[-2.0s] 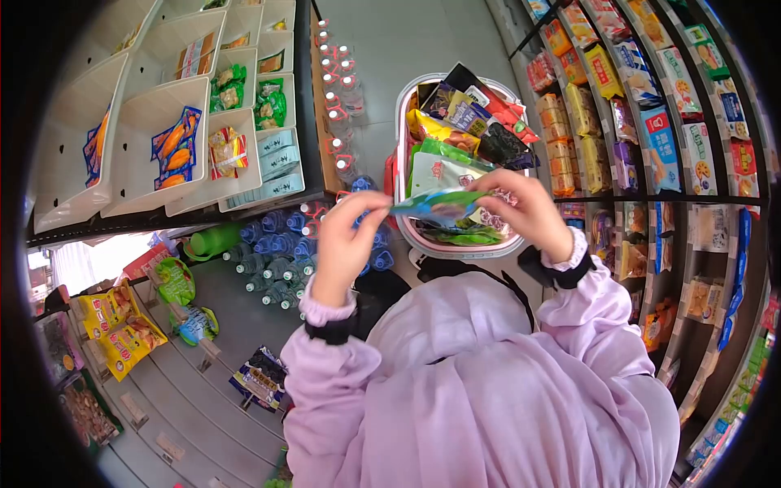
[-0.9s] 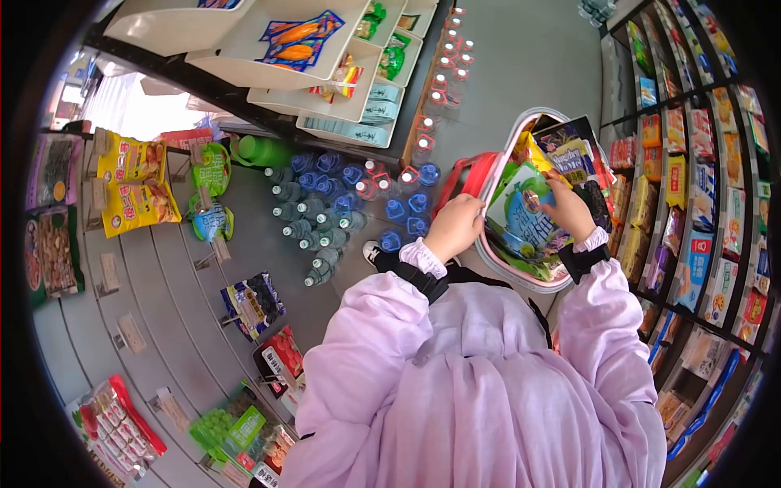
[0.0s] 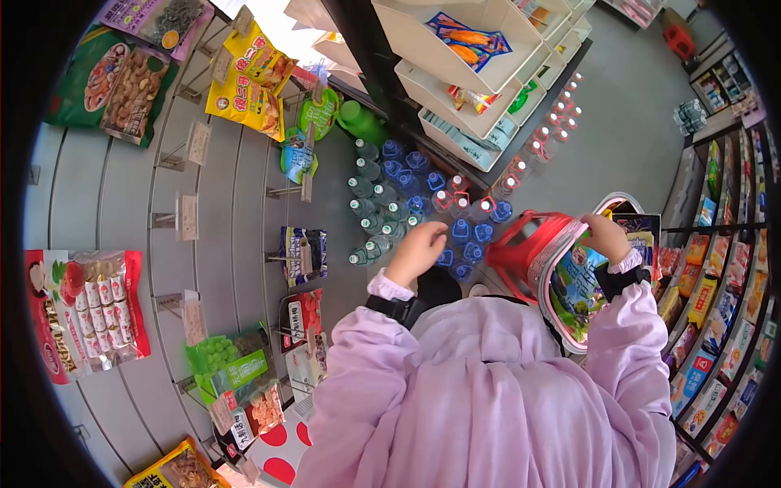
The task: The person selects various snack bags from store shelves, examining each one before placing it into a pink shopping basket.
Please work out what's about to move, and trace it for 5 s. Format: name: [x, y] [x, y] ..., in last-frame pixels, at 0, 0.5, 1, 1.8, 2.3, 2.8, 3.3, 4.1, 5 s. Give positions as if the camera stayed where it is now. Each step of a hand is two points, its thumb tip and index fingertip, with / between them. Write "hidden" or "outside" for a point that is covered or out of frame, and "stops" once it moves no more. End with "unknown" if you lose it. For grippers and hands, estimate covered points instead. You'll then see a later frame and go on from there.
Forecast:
blue and green plum pouch: [577, 276] hidden hidden [592, 264] stops
green plum pouch: [318, 112] [318, 112] [318, 112] [323, 115] [324, 116] [329, 121] [336, 120] [356, 128] [388, 133]
left hand: [443, 238]/[444, 228] [335, 143]/[335, 135] [308, 116]/[299, 115] [303, 117]/[298, 112] [309, 120]/[305, 120] [308, 115]/[307, 117] [311, 117]/[311, 120] [308, 114]/[304, 109] [368, 127]/[362, 114]
right hand: [584, 241]/[585, 222] [466, 132]/[459, 119] [366, 106]/[364, 102] [331, 96]/[330, 83] [322, 93]/[313, 81] [326, 89]/[325, 88] [334, 91]/[335, 91] [364, 109]/[364, 106] [412, 115]/[414, 114]

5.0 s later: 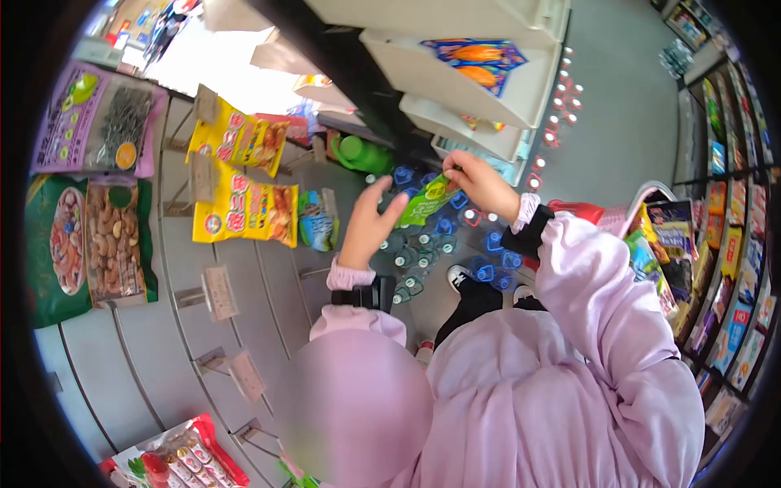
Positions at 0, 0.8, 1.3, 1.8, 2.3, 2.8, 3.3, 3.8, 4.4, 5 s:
blue and green plum pouch: [643, 259] [643, 259] [643, 259] [643, 259] [643, 259] [643, 259] [643, 259] [650, 287] [557, 297] [423, 263]
green plum pouch: [426, 200] [626, 276] [682, 255] [661, 256] [658, 246] [664, 247] stops
left hand: [403, 201]/[387, 182] [657, 284]/[656, 280] [698, 248]/[695, 245] [670, 251]/[671, 224] [658, 247]/[661, 227] [618, 291]/[621, 279] [610, 318]/[611, 309] [626, 329]/[623, 316] [540, 353]/[542, 341] [422, 304]/[417, 293]
right hand: [450, 176]/[451, 174] [676, 304]/[679, 294] [714, 301]/[714, 297] [698, 292]/[697, 289] [695, 270]/[698, 264] [691, 285]/[696, 273] [641, 315]/[646, 313] [693, 321]/[694, 323] [614, 300]/[611, 302] [475, 261]/[466, 260]

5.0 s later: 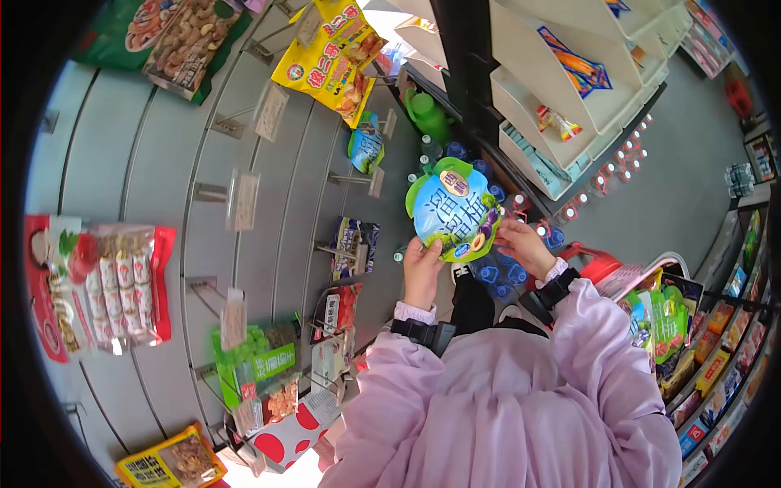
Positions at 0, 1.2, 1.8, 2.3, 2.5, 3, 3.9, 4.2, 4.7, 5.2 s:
blue and green plum pouch: [453, 210] [410, 160] [404, 154] [391, 150] [385, 146] stops
blue and green plum pouch: [637, 320] [637, 320] [637, 320] [637, 320] [637, 320] [637, 320] [633, 330] [643, 339] [659, 326] [560, 262]
left hand: [437, 241]/[438, 230] [406, 181]/[402, 176] [400, 174]/[397, 169] [396, 176]/[391, 175] [391, 173]/[382, 174] [476, 238]/[474, 233] [611, 352]/[615, 347] [602, 345]/[605, 340] [623, 341]/[631, 325] [525, 283]/[533, 275]
right hand: [501, 229]/[493, 226] [427, 168]/[427, 163] [422, 160]/[426, 155] [422, 165]/[433, 159] [435, 188]/[437, 180] [531, 269]/[529, 263] [645, 348]/[641, 353] [653, 352]/[652, 357] [676, 354]/[676, 351] [611, 277]/[608, 280]

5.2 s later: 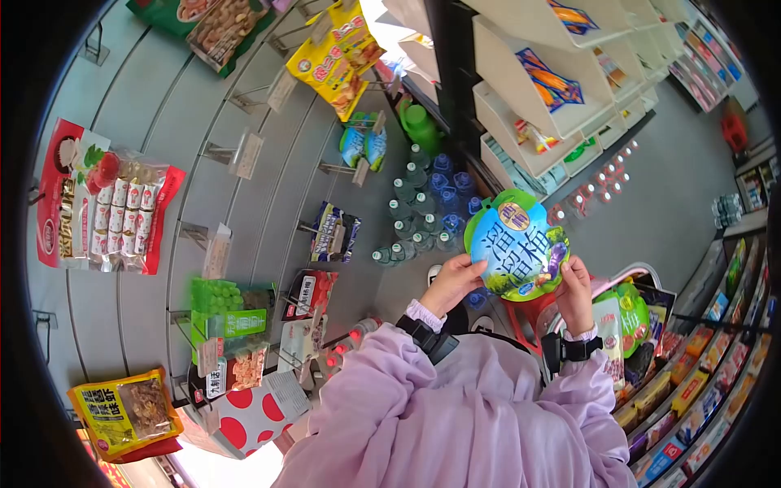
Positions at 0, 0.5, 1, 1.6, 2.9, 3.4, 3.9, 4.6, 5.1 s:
blue and green plum pouch: [516, 245] [423, 186] [406, 166] [392, 153] [392, 148] [379, 148] stops
left hand: [482, 262]/[492, 258] [408, 205]/[413, 211] [398, 177]/[397, 190] [384, 163]/[387, 173] [384, 156]/[388, 161] [394, 171]/[376, 172] [469, 246]/[473, 242] [568, 338]/[572, 335] [554, 339]/[558, 336]
right hand: [567, 263]/[564, 266] [469, 193]/[461, 192] [433, 175]/[430, 177] [414, 157]/[413, 157] [414, 150]/[414, 151] [425, 177]/[424, 178] [492, 261]/[490, 256] [621, 363]/[626, 357] [625, 367]/[624, 365]

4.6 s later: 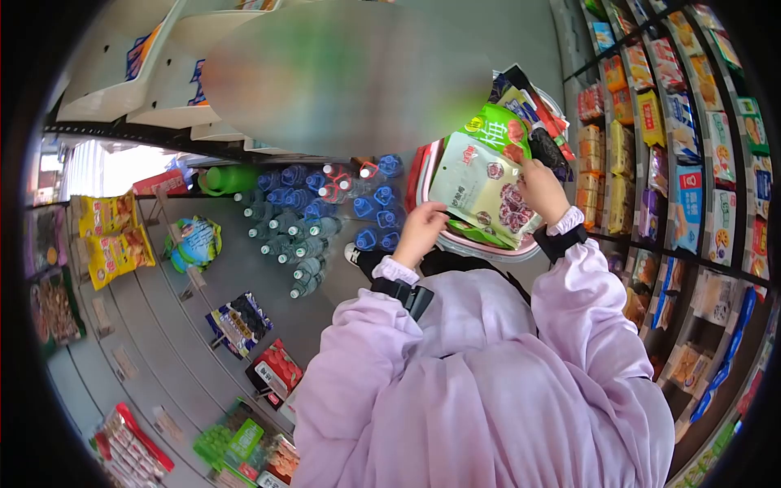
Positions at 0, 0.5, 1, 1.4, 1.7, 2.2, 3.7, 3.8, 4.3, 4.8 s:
white dried plum bag: [486, 189] [480, 202] [335, 255] [302, 385] [324, 404] [356, 401] [341, 399] [341, 399] [336, 399] [325, 409]
left hand: [440, 216]/[444, 207] [427, 231]/[430, 223] [356, 304]/[335, 270] [323, 408]/[320, 396] [342, 423]/[345, 416] [372, 414]/[375, 407] [350, 424]/[354, 419] [351, 424]/[353, 419] [346, 424]/[348, 419] [342, 415]/[345, 413]
right hand: [524, 178]/[524, 168] [524, 182]/[524, 180] [416, 220]/[413, 215] [322, 356]/[321, 352] [337, 371]/[336, 369] [360, 376]/[360, 372] [340, 370]/[339, 370] [339, 372]/[338, 371] [336, 371]/[336, 369] [343, 379]/[337, 373]

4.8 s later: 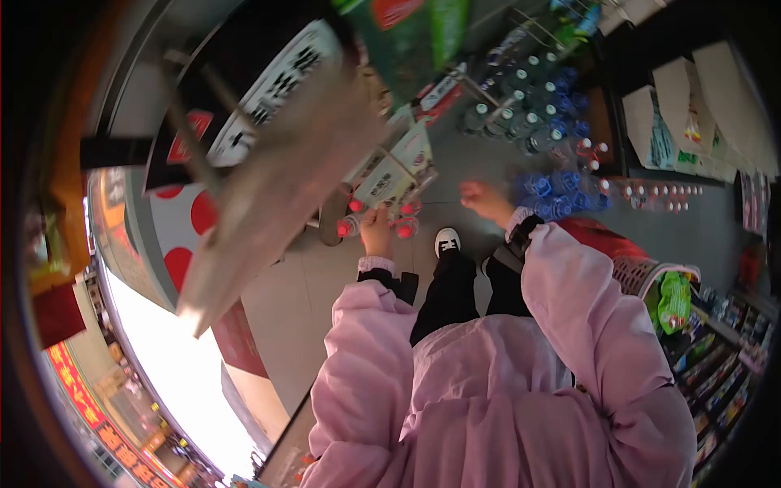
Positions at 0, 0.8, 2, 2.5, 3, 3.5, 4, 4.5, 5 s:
green plum pouch: [675, 301] [675, 301] [681, 292] [671, 247] [658, 165] [622, 110] [572, 79] [555, 70] [559, 69]
white dried plum bag: [390, 177] [399, 158] [399, 158] [399, 158] [399, 158] [399, 158] hidden hidden hidden
left hand: [382, 205]/[387, 210] [533, 259]/[533, 254] [703, 290]/[699, 289] [696, 250]/[693, 245] [680, 166]/[679, 165] [635, 90]/[634, 92] [584, 70]/[586, 72] [564, 62]/[566, 65] [566, 59]/[569, 67]
right hand: [460, 201]/[459, 188] [627, 299]/[625, 291] [709, 336]/[708, 339] [709, 295]/[708, 295] [700, 229]/[692, 217] [669, 142]/[665, 142] [609, 84]/[600, 88] [587, 67]/[579, 69] [587, 67]/[579, 67]

